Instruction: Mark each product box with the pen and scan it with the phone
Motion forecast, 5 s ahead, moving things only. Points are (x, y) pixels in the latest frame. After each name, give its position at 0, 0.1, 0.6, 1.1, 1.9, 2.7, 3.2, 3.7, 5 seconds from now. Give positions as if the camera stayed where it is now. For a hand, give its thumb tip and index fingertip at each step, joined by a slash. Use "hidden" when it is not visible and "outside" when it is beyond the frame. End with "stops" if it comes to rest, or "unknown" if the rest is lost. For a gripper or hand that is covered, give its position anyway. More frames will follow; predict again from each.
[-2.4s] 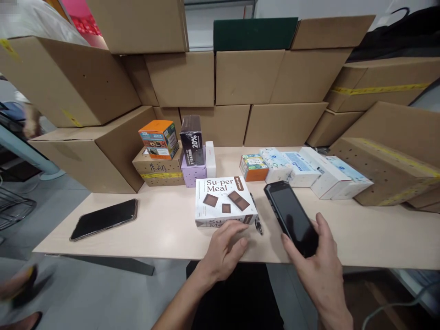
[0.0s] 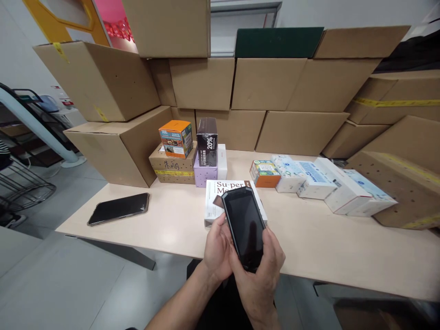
rugged black scanner phone: (245, 227) (245, 227) (244, 226) (244, 226) (244, 225) (319, 236) (318, 233) (318, 230) (322, 238)
white Super Meal box: (232, 202) (232, 202) (232, 202) (232, 202) (232, 202) (232, 202) (236, 205) (235, 205) (228, 193)
left hand: (229, 212)/(249, 207) (228, 211)/(249, 206) (229, 209)/(253, 207) (228, 211)/(253, 209) (228, 210)/(251, 209) (212, 225)/(208, 208) (215, 224)/(213, 204) (214, 224)/(213, 205) (194, 198)/(197, 187)
right hand: (235, 244)/(267, 231) (235, 243)/(266, 230) (233, 242)/(265, 229) (233, 242)/(264, 229) (233, 243)/(267, 229) (309, 242)/(348, 235) unknown

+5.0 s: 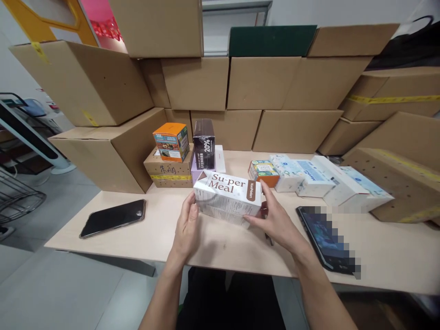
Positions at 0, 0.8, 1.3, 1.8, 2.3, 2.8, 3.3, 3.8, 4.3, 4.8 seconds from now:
white Super Meal box: (228, 197) (346, 155) (332, 160) stops
dark brown 20% snack box: (203, 144) (203, 144) (203, 144) (203, 144) (208, 146) (231, 204) (233, 210) (230, 217) (231, 213) (231, 212)
left hand: (193, 204)/(195, 192) (205, 213)/(200, 198) (207, 214)/(202, 200) (209, 216)/(203, 200) (206, 216)/(201, 201) (194, 211)/(190, 198) (201, 211)/(203, 199) (205, 214)/(204, 205) (206, 215)/(204, 202) (205, 213)/(203, 197)
right hand: (247, 213)/(257, 180) (337, 172)/(381, 165) (320, 171)/(362, 164) (229, 161)/(251, 128) (208, 149)/(218, 131) (247, 212)/(248, 190) (249, 222)/(254, 190) (252, 213)/(247, 200) (253, 212)/(252, 193) (250, 214)/(250, 192)

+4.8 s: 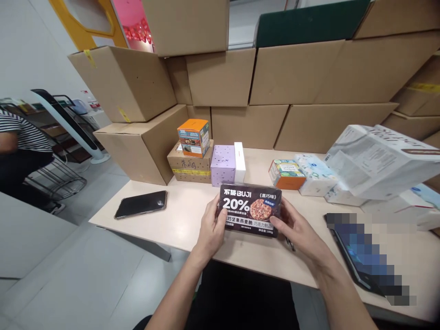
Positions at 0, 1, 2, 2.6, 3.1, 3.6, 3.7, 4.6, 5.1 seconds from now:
dark brown 20% snack box: (250, 210) (246, 205) (247, 209) (259, 222) (261, 219) (268, 220) stops
black and clear pen: hidden hidden (296, 212) (289, 213) (281, 204) (275, 206) stops
left hand: (223, 208)/(221, 192) (226, 208)/(222, 191) (228, 215)/(224, 197) (247, 237)/(248, 219) stops
right hand: (270, 214)/(271, 191) (268, 213)/(271, 192) (294, 212)/(287, 208) (279, 203)/(277, 204) (256, 204)/(257, 208) (253, 205)/(250, 207) (253, 205)/(249, 207) (252, 204)/(252, 213) (252, 206)/(251, 213)

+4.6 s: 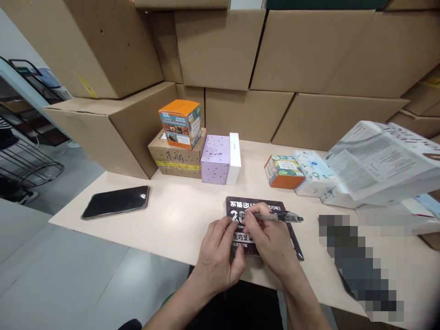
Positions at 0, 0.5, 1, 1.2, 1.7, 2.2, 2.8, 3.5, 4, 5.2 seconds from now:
rugged black scanner phone: (356, 263) (356, 263) (356, 263) (356, 263) (356, 263) (353, 259) (350, 255) (278, 240) (263, 235) (266, 235)
dark brown 20% snack box: (262, 227) (262, 227) (261, 227) (262, 227) (259, 224) (258, 218) (261, 216) stops
black and clear pen: (274, 216) (273, 217) (329, 241) (301, 235) (297, 243) (292, 252) (292, 252) hidden hidden hidden
left hand: (238, 245)/(239, 222) (238, 245)/(240, 223) (237, 245)/(239, 228) (237, 245)/(239, 228) (235, 239)/(236, 223) (230, 238)/(229, 225) (234, 234)/(232, 222) (237, 234)/(238, 221) (235, 237)/(237, 227) (242, 243)/(244, 218)
right hand: (247, 211)/(246, 219) (246, 212)/(244, 219) (319, 233)/(315, 214) (311, 241)/(295, 217) (297, 247)/(294, 232) unknown

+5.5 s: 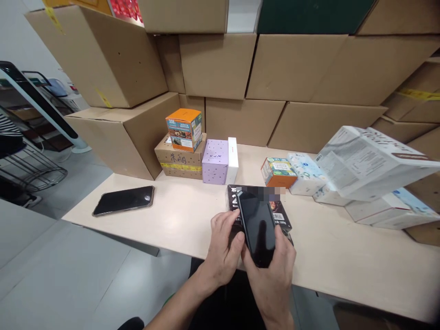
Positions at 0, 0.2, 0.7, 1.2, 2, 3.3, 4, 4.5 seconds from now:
rugged black scanner phone: (258, 227) (259, 228) (260, 229) (258, 228) (256, 226) (259, 228) (329, 238) (324, 238)
left hand: (240, 234)/(240, 212) (240, 236)/(241, 212) (239, 238)/(240, 212) (237, 237)/(238, 211) (237, 237)/(237, 210) (237, 237)/(236, 210) (233, 223)/(224, 202) (233, 219)/(232, 204)
right hand: (244, 241)/(279, 225) (245, 242)/(279, 225) (245, 242)/(280, 226) (244, 242)/(278, 225) (243, 241)/(275, 224) (243, 239)/(276, 223) (312, 244)/(351, 236) (311, 245)/(338, 237)

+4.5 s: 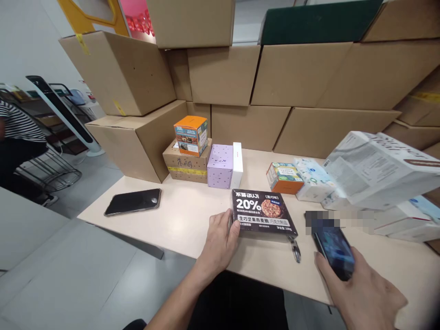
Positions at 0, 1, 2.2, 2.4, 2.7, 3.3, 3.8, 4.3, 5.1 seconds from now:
dark brown 20% snack box: (262, 214) (249, 214) (333, 156) stops
slim white power bank box: (237, 165) (237, 165) (237, 165) (237, 165) (237, 165) (248, 165) (251, 214) (245, 215) (246, 215)
left hand: (238, 223)/(237, 209) (217, 225)/(217, 204) (237, 231)/(240, 221) (237, 231)/(240, 222) (238, 232)/(241, 222) (235, 231)/(238, 221) (217, 218)/(209, 199) (214, 224)/(211, 200) (219, 229)/(216, 200)
right hand: (320, 253)/(349, 247) (268, 240)/(270, 235) (318, 170)/(363, 162) (321, 170)/(373, 163) (267, 176)/(269, 162) (258, 170)/(259, 165) (290, 231)/(283, 220) (277, 232)/(281, 213) (268, 236)/(273, 211)

